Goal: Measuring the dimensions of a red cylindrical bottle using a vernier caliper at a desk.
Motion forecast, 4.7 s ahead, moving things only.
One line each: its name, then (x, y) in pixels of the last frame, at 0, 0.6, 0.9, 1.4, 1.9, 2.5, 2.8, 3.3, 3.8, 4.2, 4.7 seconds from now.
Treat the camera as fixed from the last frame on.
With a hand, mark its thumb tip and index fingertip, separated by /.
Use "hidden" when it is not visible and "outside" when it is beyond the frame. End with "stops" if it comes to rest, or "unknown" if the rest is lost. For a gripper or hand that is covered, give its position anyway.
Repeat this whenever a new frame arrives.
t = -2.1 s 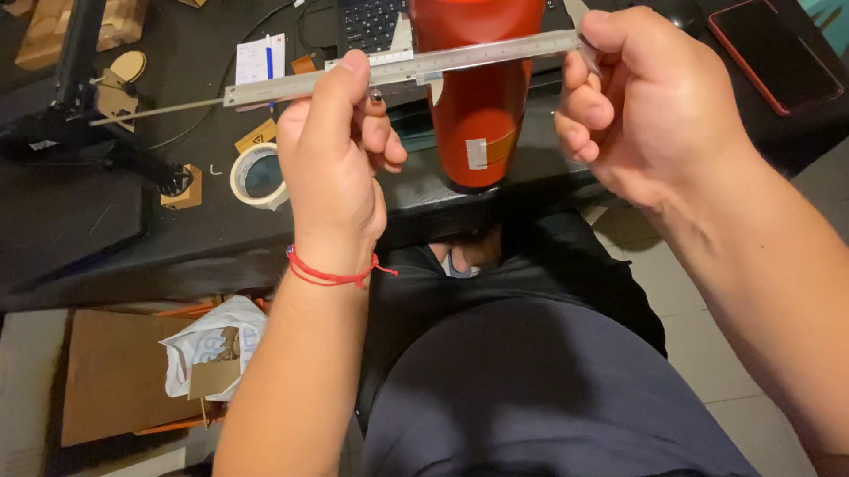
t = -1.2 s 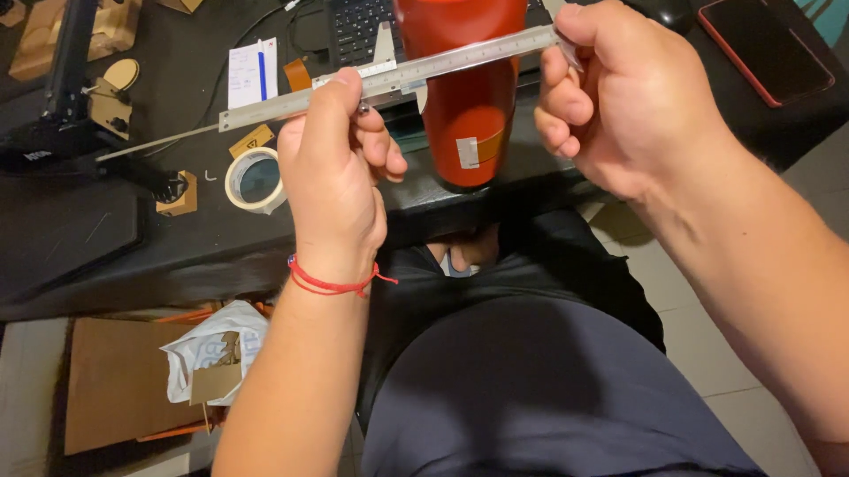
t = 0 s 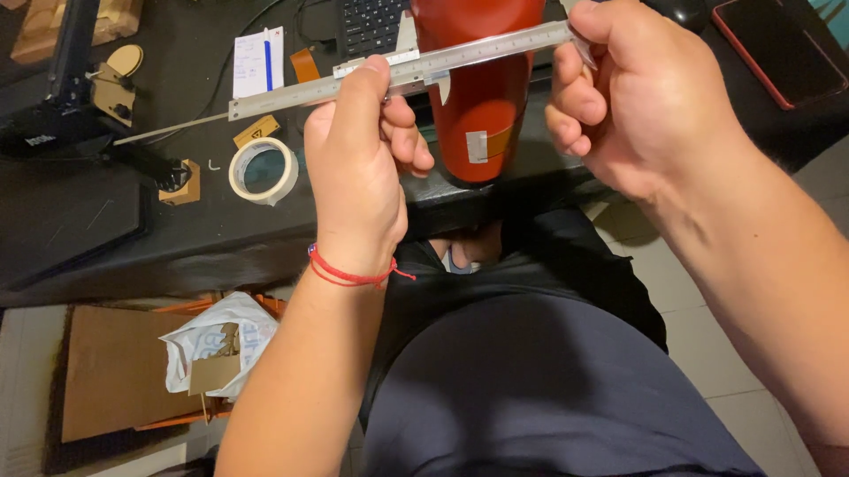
metal vernier caliper: (414, 69) (409, 70) (433, 74) (452, 64) hidden hidden hidden (403, 72) (409, 69) (410, 76) (433, 185)
left hand: (372, 66)/(405, 124) (367, 63)/(403, 123) (356, 81)/(398, 118) (347, 106)/(392, 130) (406, 141)/(413, 152) (418, 126)/(417, 138) (427, 149)/(408, 166) (364, 66)/(403, 130) (367, 63)/(405, 127) (366, 70)/(407, 134) (389, 187)/(434, 232)
right hand: (580, 11)/(573, 76) (580, 14)/(574, 78) (587, 21)/(572, 67) (596, 16)/(587, 62) (626, 26)/(630, 61) (618, 35)/(628, 58) (611, 38)/(641, 60) (582, 16)/(568, 81) (581, 9)/(555, 68) (580, 14)/(558, 73) (616, 111)/(605, 172)

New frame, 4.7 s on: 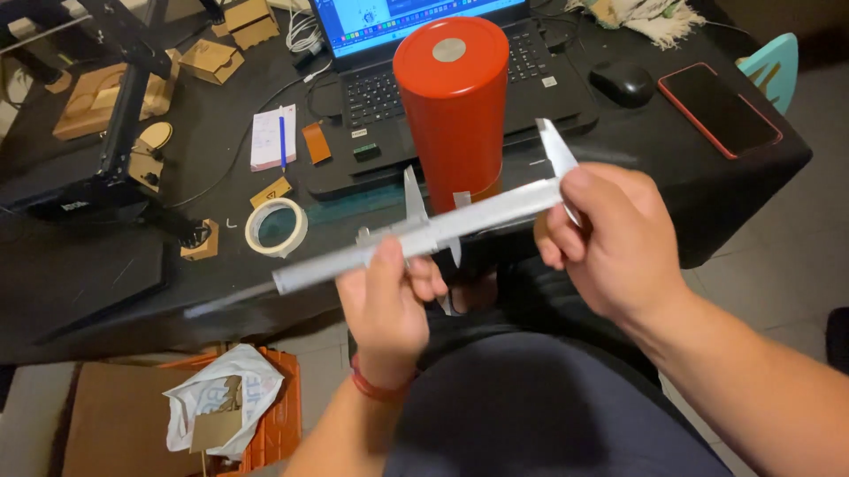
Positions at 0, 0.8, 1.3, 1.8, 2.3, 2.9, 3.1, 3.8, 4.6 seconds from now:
metal vernier caliper: (426, 237) (631, 256) outside outside outside (503, 25) (504, 30) (498, 32) (482, 37)
left hand: (390, 240)/(429, 276) (550, 357)/(590, 324) (364, 60)/outside (344, 26)/(355, 18) (340, 38)/(342, 51) (352, 78)/(358, 81) (355, 79)/(361, 87) (355, 79)/(359, 88) (356, 79)/(363, 82)
right hand: (565, 176)/(562, 223) (586, 273)/(548, 268) outside/(633, 20) outside outside (546, 20)/(572, 39) (547, 27)/(566, 42) (541, 26)/(564, 41) (525, 29)/(549, 52)

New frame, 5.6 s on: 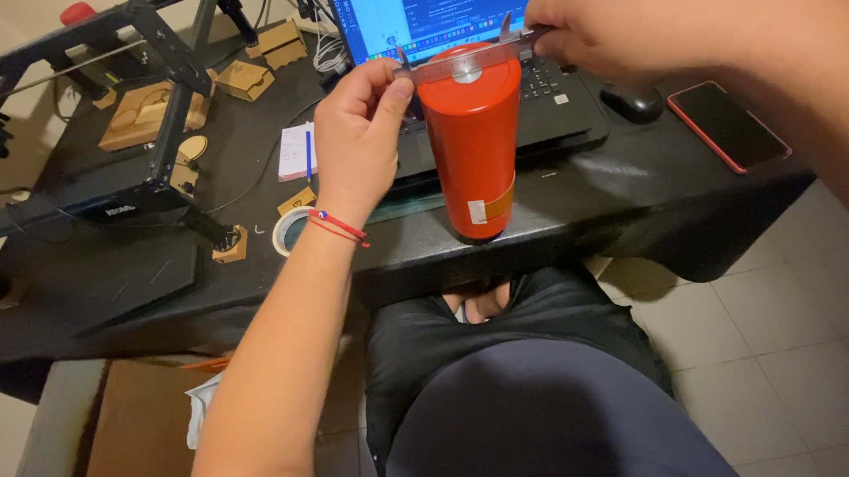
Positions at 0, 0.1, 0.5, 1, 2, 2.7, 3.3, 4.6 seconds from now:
left hand: (401, 86)/(406, 91) (401, 84)/(406, 90) (403, 85)/(407, 84) (400, 91)/(409, 92) (399, 88)/(408, 88) (400, 91)/(405, 87) (402, 90)/(406, 87) (406, 107)/(413, 103)
right hand: (540, 47)/(552, 63) (540, 47)/(546, 63) (538, 43)/(553, 62) (535, 48)/(553, 55) (584, 54)/(585, 51) (579, 55)/(583, 47) (576, 58)/(589, 52) (577, 56)/(576, 42)

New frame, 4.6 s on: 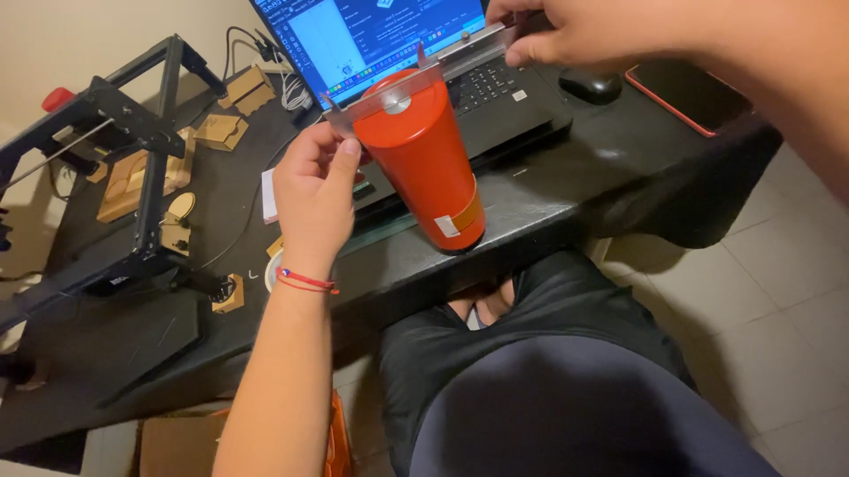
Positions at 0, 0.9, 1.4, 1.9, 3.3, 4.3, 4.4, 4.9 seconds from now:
metal vernier caliper: (428, 76) (432, 65) (437, 64) (444, 51) (424, 69) stops
left hand: (348, 145)/(355, 140) (343, 132)/(355, 133) (353, 144)/(359, 130) (361, 158)/(360, 129) (340, 135)/(352, 130) (347, 138)/(357, 133) stops

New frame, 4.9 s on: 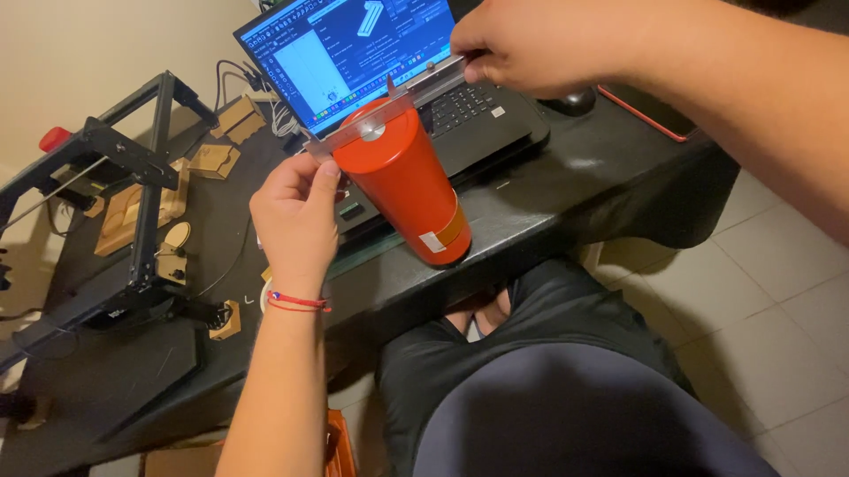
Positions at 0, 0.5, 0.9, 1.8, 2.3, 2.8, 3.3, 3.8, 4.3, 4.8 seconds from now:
metal vernier caliper: (398, 102) (397, 100) (393, 91) (402, 114) (443, 229) (451, 239) (450, 240) (458, 239) (461, 240) (506, 271)
left hand: (328, 166)/(339, 169) (323, 166)/(333, 165) (318, 157)/(325, 161) (289, 212)/(302, 201) (315, 326)/(326, 317) (321, 334)/(328, 330) (318, 333)/(326, 336) (325, 333)/(332, 327) (329, 335)/(336, 325) (361, 337)/(368, 327)
right hand: (468, 77)/(496, 74) (470, 72)/(493, 75) (472, 60)/(487, 68) (528, 74)/(490, 53) (579, 188)/(554, 183) (595, 197)/(544, 171) (594, 197)/(549, 179) (605, 201)/(552, 174) (604, 201)/(556, 183) (613, 283)/(604, 271)

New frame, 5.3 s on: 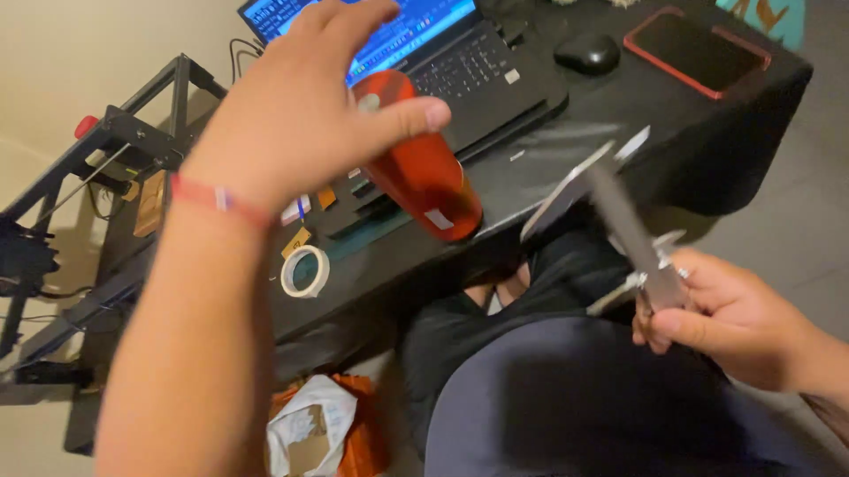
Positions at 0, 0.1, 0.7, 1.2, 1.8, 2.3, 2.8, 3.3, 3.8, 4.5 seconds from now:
metal vernier caliper: (643, 252) (654, 248) (712, 189) (701, 169) (627, 182) (599, 276) (558, 283) (521, 288) stops
red cylindrical bottle: (418, 166) (420, 163) (458, 210) (552, 269) (461, 290) (460, 280) stops
left hand: (437, 119)/(393, 22) (444, 131)/(395, 34) (372, 306)/(348, 253) (479, 440)/(454, 318) (439, 381)/(422, 269) (456, 379)/(423, 267) (458, 369)/(424, 263) (461, 372)/(427, 263) (457, 368)/(434, 271) (461, 365)/(433, 269)
right hand: (655, 318)/(648, 317) (655, 305)/(654, 304) (698, 263)/(679, 259) (680, 251)/(657, 227) (658, 226)/(691, 226) (657, 252)/(653, 247) (627, 255)/(618, 260) (581, 265)/(553, 258) (587, 261)/(558, 250) (583, 263)/(559, 252)

